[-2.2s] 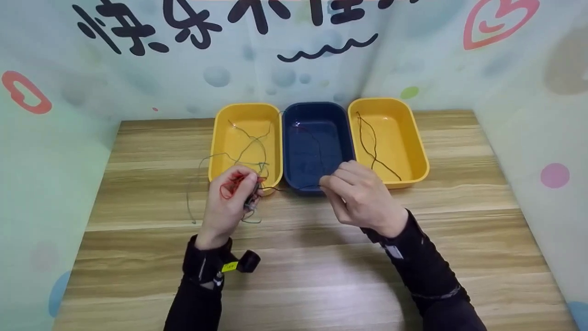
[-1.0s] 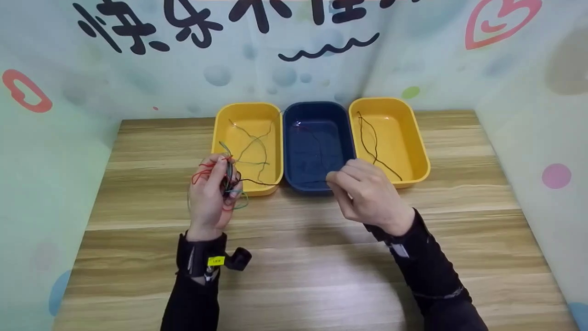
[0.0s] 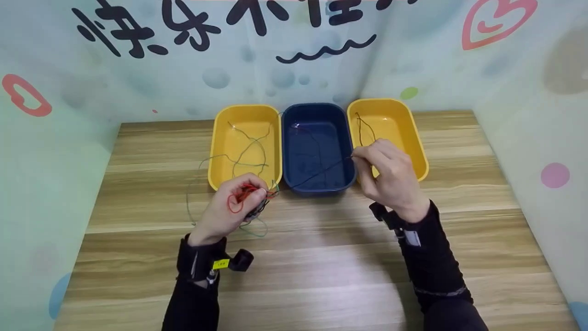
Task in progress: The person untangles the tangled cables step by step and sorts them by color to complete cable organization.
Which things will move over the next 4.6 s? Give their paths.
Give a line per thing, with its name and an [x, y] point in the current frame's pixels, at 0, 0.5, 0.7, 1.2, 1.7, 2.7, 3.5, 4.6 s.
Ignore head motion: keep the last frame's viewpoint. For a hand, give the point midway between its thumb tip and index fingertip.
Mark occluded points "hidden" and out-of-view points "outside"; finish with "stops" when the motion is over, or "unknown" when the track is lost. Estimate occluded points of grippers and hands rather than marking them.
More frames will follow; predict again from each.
tangled bundle of colored cables: [252, 200] [254, 210] [246, 208] [223, 193] [210, 181] [212, 182] stops
black cable: [308, 179] [311, 182] [322, 174] [336, 153] [345, 108] [381, 96] [377, 101] [368, 133]
left hand: [265, 188] [270, 204] [266, 202] [244, 184] [222, 163] [225, 162] [229, 164] [231, 164]
right hand: [353, 150] [358, 145] [371, 139] [405, 123] [422, 115] [450, 115] [407, 134] [384, 166]

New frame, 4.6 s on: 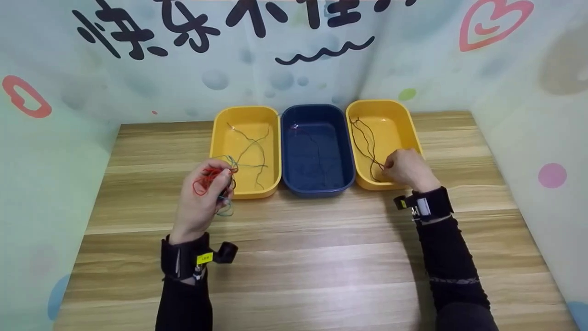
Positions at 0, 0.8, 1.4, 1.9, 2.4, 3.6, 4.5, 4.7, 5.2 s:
tangled bundle of colored cables: [216, 182] [217, 182] [226, 182] [239, 184] [258, 194] [277, 201] [283, 210] stops
knotted red cable: hidden hidden hidden hidden hidden [275, 203] [291, 194] [292, 194] [297, 192]
left hand: [230, 165] [231, 165] [242, 167] [254, 170] [274, 180] [288, 186] [296, 199] [296, 201] [297, 206]
right hand: [382, 167] [385, 167] [378, 149] [360, 140] [317, 162] [300, 189] [307, 172] [310, 169] [324, 157]

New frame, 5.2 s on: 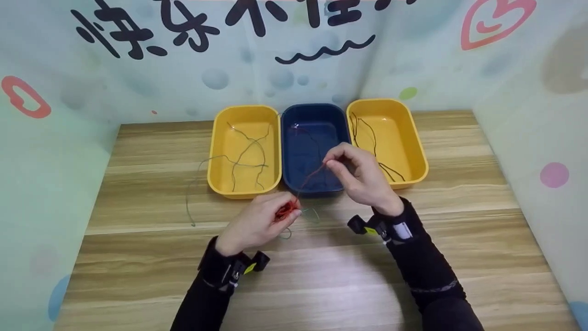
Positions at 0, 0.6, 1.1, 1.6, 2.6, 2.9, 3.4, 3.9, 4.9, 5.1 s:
tangled bundle of colored cables: [286, 211] [275, 200] [269, 193] [259, 191] [221, 172] [222, 172] [223, 172] [225, 173] [230, 175] [230, 175]
knotted red cable: [298, 192] [295, 185] [294, 179] [301, 172] [350, 161] [345, 150] [331, 122] [307, 125] [297, 141] [298, 146]
left hand: [298, 206] [285, 192] [278, 186] [270, 182] [227, 164] [229, 164] [231, 163] [233, 164] [238, 166] [238, 166]
right hand: [324, 157] [341, 149] [349, 147] [364, 140] [410, 120] [414, 116] [390, 98] [346, 97] [309, 127] [313, 135]

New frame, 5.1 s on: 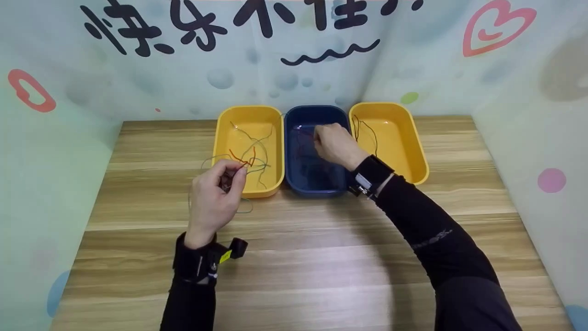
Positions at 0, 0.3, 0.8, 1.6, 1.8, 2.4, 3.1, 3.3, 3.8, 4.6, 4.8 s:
tangled bundle of colored cables: [235, 173] [235, 172] [236, 174] [236, 175] [238, 175] [248, 180] [264, 185] [268, 188] [271, 192] stops
red cable: hidden hidden hidden hidden hidden hidden [278, 182] [278, 185] [281, 190] [289, 191] [289, 187]
left hand: [243, 164] [244, 165] [246, 166] [247, 166] [249, 167] [256, 169] [264, 175] [267, 179] [270, 185] [281, 189] [281, 188]
right hand: [316, 136] [327, 146] [329, 156] [334, 153] [336, 151] [335, 139] [310, 172] [296, 184] [297, 189] [311, 175] [313, 173]

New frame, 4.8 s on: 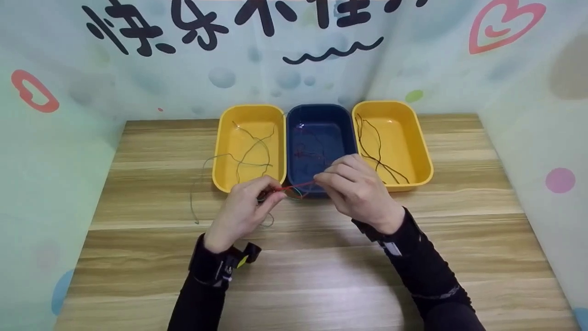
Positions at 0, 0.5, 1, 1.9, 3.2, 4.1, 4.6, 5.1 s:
tangled bundle of colored cables: [270, 194] [259, 187] [250, 180] [206, 168] [167, 173] [178, 174] [190, 174] [209, 173]
red cable: [290, 188] [290, 188] [285, 191] [268, 200] [275, 167] [318, 143] [330, 125] [322, 139]
left hand: [282, 188] [270, 177] [259, 167] [199, 146] [151, 150] [167, 147] [181, 148] [203, 147]
right hand: [315, 173] [320, 178] [317, 187] [309, 202] [335, 173] [359, 151] [359, 130] [341, 130]

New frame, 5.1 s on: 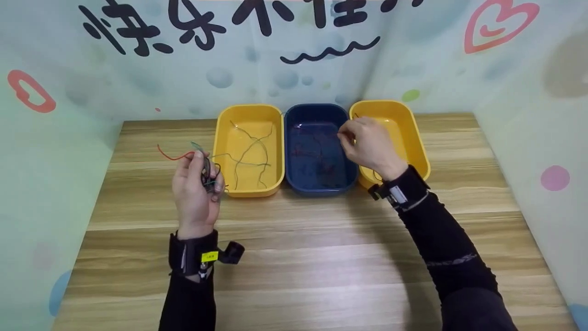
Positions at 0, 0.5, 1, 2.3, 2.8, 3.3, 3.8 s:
tangled bundle of colored cables: [208, 172] [214, 173] [219, 173] [228, 175] [232, 175] [243, 177] [249, 179]
left hand: [201, 146] [208, 148] [214, 148] [226, 149] [230, 151] [237, 152] [241, 154]
right hand: [339, 129] [328, 142] [325, 160] [321, 169] [324, 162] [313, 169] [293, 181]

